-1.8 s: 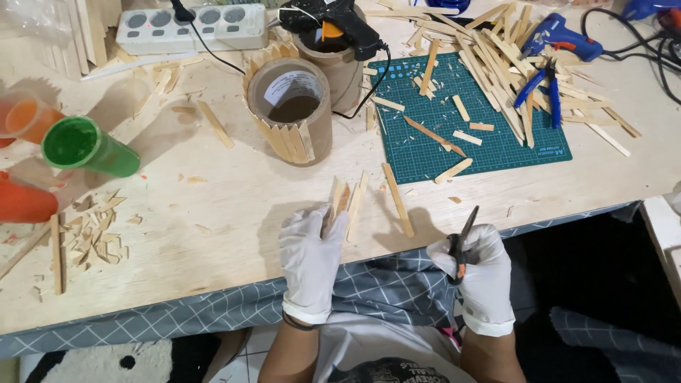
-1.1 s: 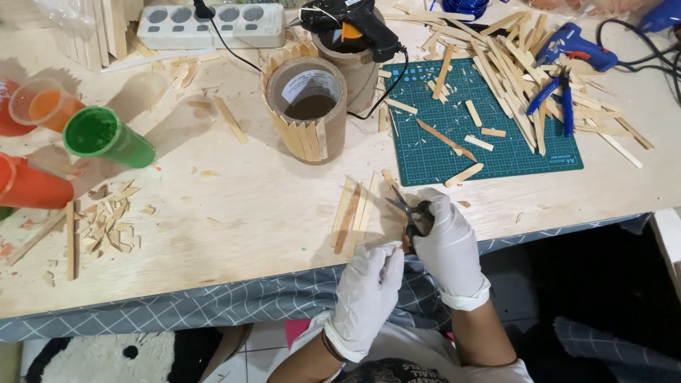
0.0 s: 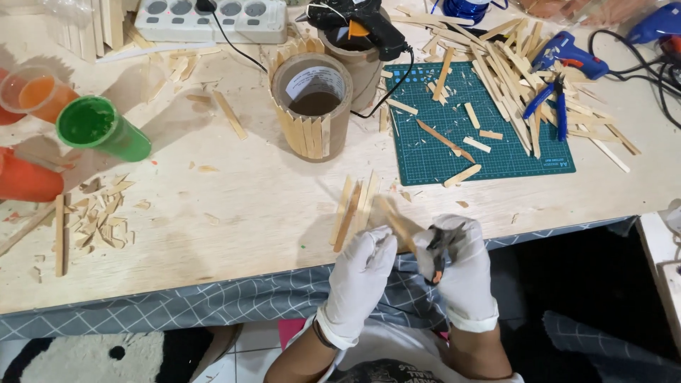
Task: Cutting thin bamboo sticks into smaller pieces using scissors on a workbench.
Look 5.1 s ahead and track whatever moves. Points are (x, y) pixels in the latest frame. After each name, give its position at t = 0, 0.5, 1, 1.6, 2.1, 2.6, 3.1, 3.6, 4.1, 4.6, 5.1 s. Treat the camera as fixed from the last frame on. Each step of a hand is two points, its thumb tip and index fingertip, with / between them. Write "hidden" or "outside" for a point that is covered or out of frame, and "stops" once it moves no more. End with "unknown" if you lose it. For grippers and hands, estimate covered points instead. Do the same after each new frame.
black scissors with orange-accented handles: (438, 249) (429, 269) (420, 286) (418, 284) (421, 285) (424, 288) (422, 285) (429, 285) (481, 273) (528, 248) (538, 108)
golden tan bamboo stick: (397, 223) (391, 250) (401, 261) (403, 267) (403, 273) (407, 279) (407, 277) (410, 282) (401, 279) (342, 217) (338, 218)
left hand: (393, 246)/(388, 250) (389, 269)/(397, 276) (399, 275)/(402, 277) (400, 281)/(399, 285) (400, 289)/(399, 293) (399, 294)/(390, 307) (401, 292)/(390, 305) (402, 296)/(382, 311) (402, 286)/(415, 298) (348, 216)/(339, 213) (334, 218)/(332, 213)
right hand: (418, 241)/(440, 224) (409, 298)/(428, 282) (412, 303)/(419, 254) (410, 307)/(414, 264) (412, 308)/(400, 268) (416, 311)/(403, 271) (403, 303)/(402, 271) (413, 307)/(409, 279) (487, 304)/(437, 238) (502, 263)/(513, 210) (529, 113)/(544, 91)

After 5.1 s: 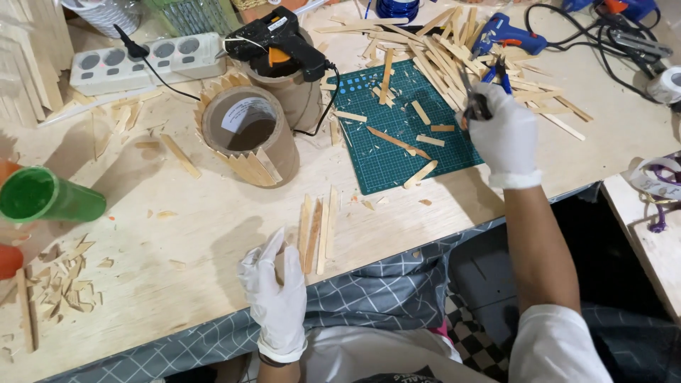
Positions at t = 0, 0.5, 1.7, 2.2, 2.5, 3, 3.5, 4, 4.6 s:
black scissors with orange-accented handles: (473, 100) (440, 66) (411, 279) (431, 280) (440, 268) (432, 225) (384, 286) (383, 293) (391, 302)
light flat bamboo stick: hidden hidden (364, 264) (349, 268) (339, 270) (333, 259) (361, 267) (365, 275) (369, 281)
pale flat bamboo stick: hidden hidden (367, 264) (373, 266) (386, 262) (393, 198) stops
left hand: (287, 248)/(284, 244) (288, 256)/(285, 249) (357, 257)/(369, 245) (343, 254)/(348, 242) (341, 257)/(340, 248) (333, 260)/(336, 242) (356, 279)/(361, 298) (360, 284)/(357, 296) (365, 290)/(363, 305)
right hand: (467, 106)/(476, 83) (447, 78)/(447, 58) (385, 297)/(388, 257) (401, 285)/(412, 251) (406, 274)/(419, 242) (404, 231)/(454, 191) (362, 312)/(371, 284) (361, 311)/(368, 291) (369, 317)/(380, 284)

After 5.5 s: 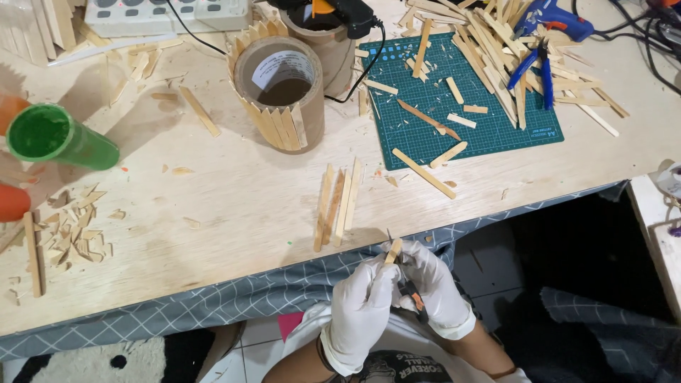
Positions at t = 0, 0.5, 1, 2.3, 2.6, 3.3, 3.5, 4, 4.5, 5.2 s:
black scissors with orange-accented handles: (408, 283) (402, 281) (409, 280) (426, 267) (452, 249) (463, 210) (441, 185) (451, 221) (414, 256) (409, 275)
light flat bamboo stick: (390, 259) (388, 259) (393, 263) (413, 273) (390, 258) (312, 214) stops
pale flat bamboo stick: (424, 173) (424, 173) (424, 173) (424, 173) (424, 173) (424, 173) (422, 172) (408, 216) (386, 244) (390, 252)
left hand: (385, 271)/(386, 280) (383, 272)/(389, 278) (390, 274)/(378, 296) (406, 283)/(389, 306) (390, 266)/(406, 268) (363, 229)/(353, 212) (391, 253)/(390, 237) (397, 258)/(390, 239) (381, 258)/(382, 262) (386, 270)/(383, 266)
right hand: (391, 297)/(390, 248) (397, 302)/(398, 254) (403, 298)/(393, 253) (412, 293)/(414, 271) (441, 272)/(432, 241) (445, 211)/(472, 190) (444, 194)/(449, 164) (423, 232)/(428, 205) (390, 275)/(402, 241) (392, 288)/(387, 238)

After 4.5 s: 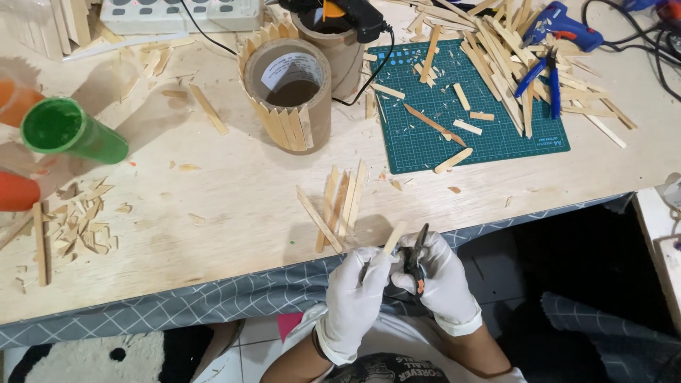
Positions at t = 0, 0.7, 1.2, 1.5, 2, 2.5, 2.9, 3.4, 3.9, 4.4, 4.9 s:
black scissors with orange-accented handles: (416, 259) (411, 277) (410, 275) (409, 272) (439, 251) (479, 220) (505, 88) (452, 33) (479, 43) (428, 215) (446, 229)
pale flat bamboo stick: (388, 246) (393, 254) (392, 257) (392, 259) (410, 282) (342, 208) (345, 220) stops
tan flat bamboo stick: hidden hidden hidden hidden hidden hidden hidden hidden hidden (383, 218) (369, 244)
left hand: (383, 259)/(384, 263) (388, 272)/(385, 268) (388, 274)/(387, 269) (390, 276)/(389, 272) (403, 289)/(409, 287) (343, 217)/(325, 198) (356, 213)/(347, 192) (346, 222)/(347, 217) (313, 217)/(316, 208) (399, 246)/(396, 243) (376, 255)/(371, 264)
right hand: (392, 277)/(405, 244) (394, 290)/(389, 239) (392, 291)/(390, 251) (390, 290)/(387, 257) (418, 274)/(414, 253) (450, 231)/(465, 205) (502, 104)/(505, 79) (452, 51)/(457, 40) (502, 57)/(491, 32) (397, 229)/(411, 200) (416, 246)/(444, 243)

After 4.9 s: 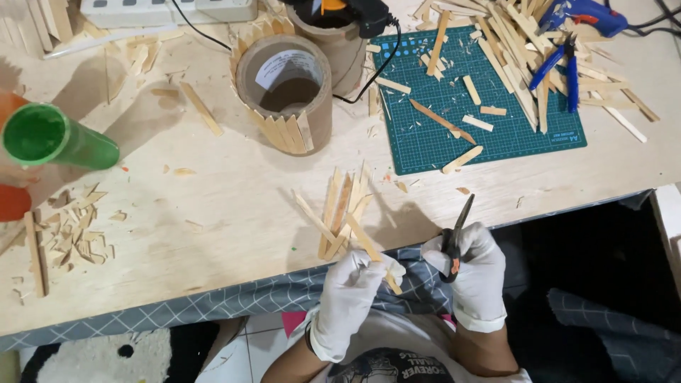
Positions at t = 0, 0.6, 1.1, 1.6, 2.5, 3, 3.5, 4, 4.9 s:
black scissors with orange-accented handles: (454, 238) (444, 262) (451, 284) (440, 285) (412, 289) (409, 288) (413, 294) (415, 290) (432, 277)
tan flat bamboo stick: (373, 253) (363, 263) (372, 279) (401, 297) (390, 273) (390, 277) (395, 279) (398, 277) (401, 284)
left hand: (381, 265)/(376, 275) (380, 270)/(383, 268) (397, 283)/(406, 280) (384, 311)/(388, 349) (377, 286)/(365, 320) (387, 292)/(386, 314) (387, 295)/(378, 318) (397, 291)/(394, 313) (390, 303)/(398, 320)
right hand: (423, 255)/(452, 253) (420, 288)/(441, 254) (416, 295)/(446, 281) (418, 292)/(440, 274) (404, 311)/(407, 268) (402, 306)/(402, 274) (406, 312)/(402, 276) (409, 308)/(409, 283) (432, 289)/(423, 265)

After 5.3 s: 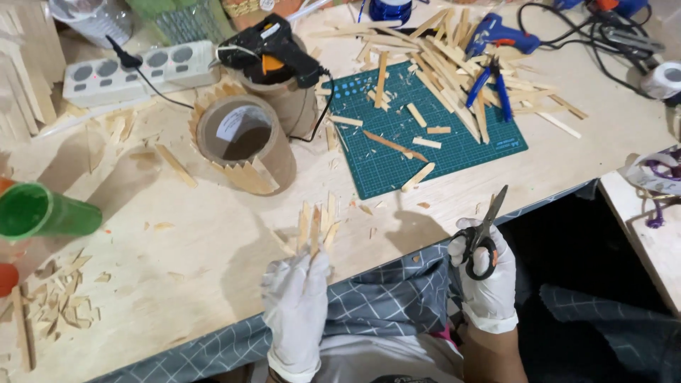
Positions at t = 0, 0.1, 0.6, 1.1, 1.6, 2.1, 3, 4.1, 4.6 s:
black scissors with orange-accented handles: (482, 235) (488, 230) (519, 222) (540, 232) (543, 232) (538, 237) stops
left hand: (324, 257)/(327, 250) (322, 244)/(307, 236) (430, 224)/(423, 194) (430, 97)/(448, 88) (406, 82)/(415, 87) (405, 84)/(416, 85) (425, 91)/(455, 82) (430, 78)/(436, 83) (428, 72)/(434, 77)
right hand: (479, 250)/(466, 224) (483, 247)/(478, 221) (513, 233)/(508, 212) (538, 240)/(539, 224) (541, 239)/(537, 225) (536, 243)/(536, 229) (533, 242)/(532, 229) stops

